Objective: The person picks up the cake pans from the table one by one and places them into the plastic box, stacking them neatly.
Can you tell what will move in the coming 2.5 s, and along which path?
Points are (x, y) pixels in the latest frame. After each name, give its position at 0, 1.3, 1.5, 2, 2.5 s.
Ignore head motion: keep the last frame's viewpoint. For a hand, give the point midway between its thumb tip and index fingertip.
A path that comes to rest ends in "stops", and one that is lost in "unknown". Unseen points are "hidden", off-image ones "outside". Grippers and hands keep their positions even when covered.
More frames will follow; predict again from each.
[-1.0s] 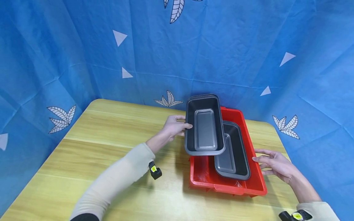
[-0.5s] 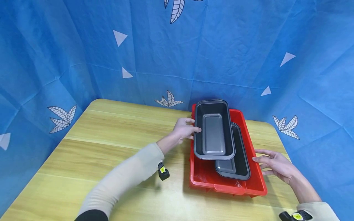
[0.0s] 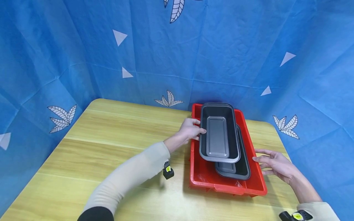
dark gray rectangular cake pan: (218, 133) (232, 147) stops
left hand: (205, 128) (218, 136) stops

